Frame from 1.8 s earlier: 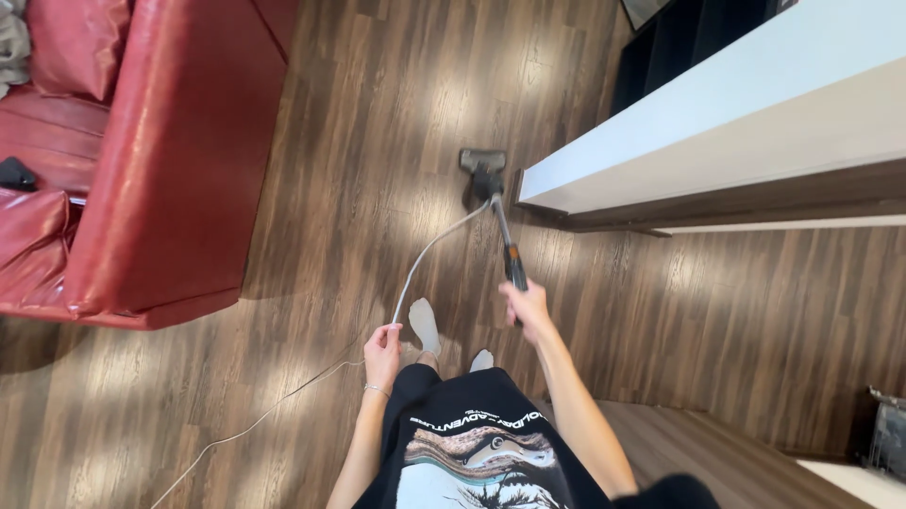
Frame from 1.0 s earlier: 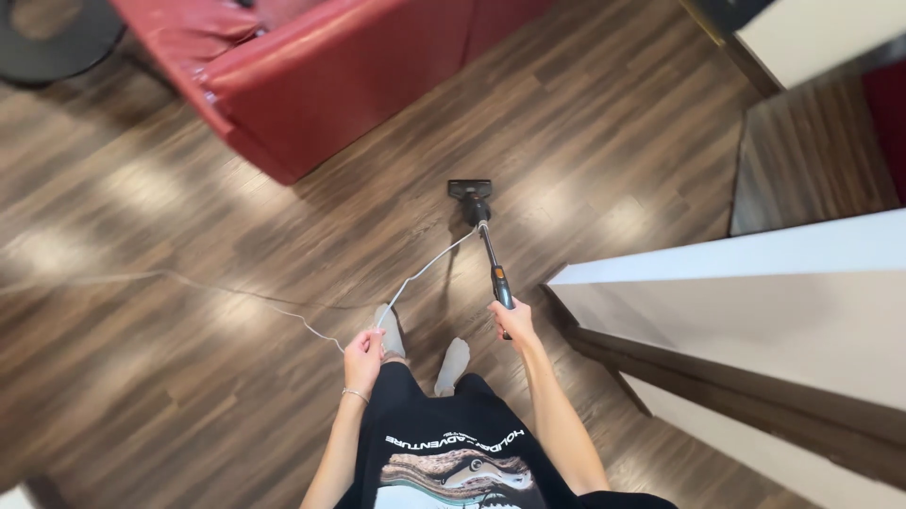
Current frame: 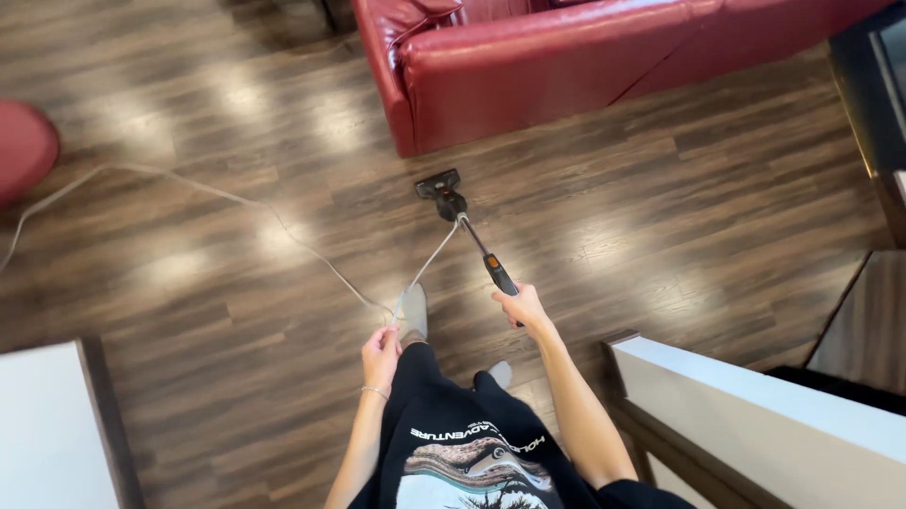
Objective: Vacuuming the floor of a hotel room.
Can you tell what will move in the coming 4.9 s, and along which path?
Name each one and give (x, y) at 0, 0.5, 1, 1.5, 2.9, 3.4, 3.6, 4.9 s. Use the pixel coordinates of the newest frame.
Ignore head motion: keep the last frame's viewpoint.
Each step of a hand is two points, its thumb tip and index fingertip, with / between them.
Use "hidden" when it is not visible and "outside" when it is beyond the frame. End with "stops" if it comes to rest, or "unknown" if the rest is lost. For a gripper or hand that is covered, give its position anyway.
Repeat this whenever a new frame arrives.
black stick vacuum cleaner: (463, 221) (457, 181) (496, 145) (572, 148) (676, 40) (650, 50) (668, 45) (731, 58)
white vacuum power cord: (395, 314) (363, 236) (401, 207) (473, 183) (540, 63) (541, 65) (541, 66) (594, 102)
left hand: (393, 330)/(399, 330) (361, 246)/(369, 248) (396, 223)/(403, 226) (467, 193)/(472, 197) (529, 66)/(531, 76) (533, 69)/(534, 79) (532, 67)/(533, 78) (588, 107)/(589, 115)
right hand: (493, 295)/(499, 299) (483, 260)/(484, 260) (512, 227)/(517, 228) (571, 222)/(573, 223) (627, 82)/(624, 88) (596, 84)/(596, 92) (619, 83)/(618, 87) (686, 110)/(687, 111)

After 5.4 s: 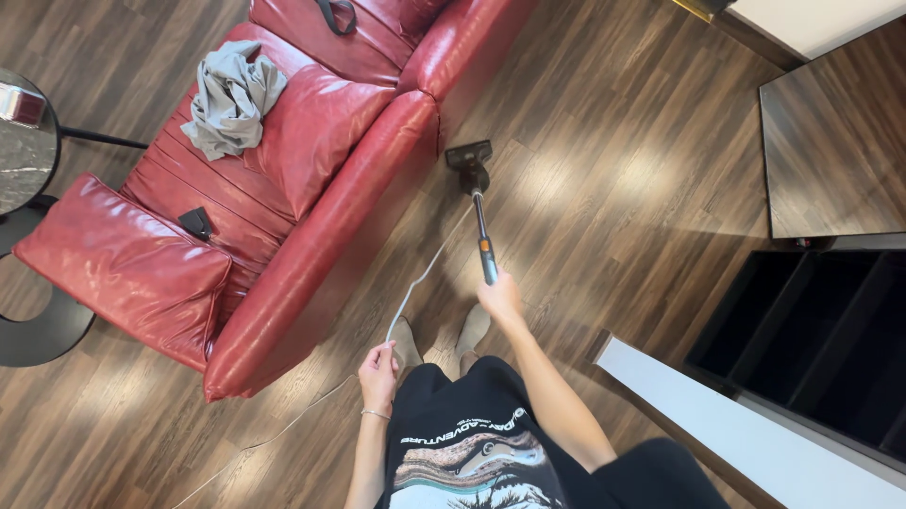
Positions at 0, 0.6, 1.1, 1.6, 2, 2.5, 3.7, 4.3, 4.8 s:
black stick vacuum cleaner: (477, 198) (487, 179) (442, 276) (366, 345) (317, 440) outside outside outside (507, 496)
white vacuum power cord: (391, 328) (397, 337) (391, 349) (316, 406) (300, 454) outside outside outside outside
left hand: (388, 344)/(395, 341) (394, 350)/(403, 347) (386, 365)/(394, 361) (313, 423)/(324, 418) (300, 464)/(311, 459) outside outside outside outside
right hand: (485, 281)/(486, 271) (553, 234)/(550, 223) (495, 362)/(492, 342) (405, 439)/(408, 421) outside/(374, 497) outside outside outside outside

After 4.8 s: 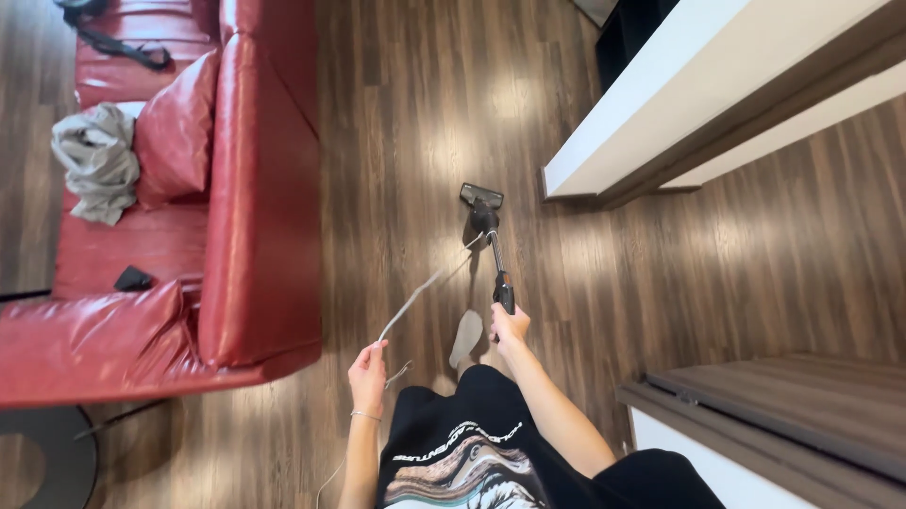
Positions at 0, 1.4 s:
black stick vacuum cleaner: (491, 235) (510, 79)
white vacuum power cord: (385, 331) (411, 111)
left hand: (379, 345)/(389, 343) (403, 116)/(410, 123)
right hand: (493, 305)/(496, 309) (483, 113)/(481, 128)

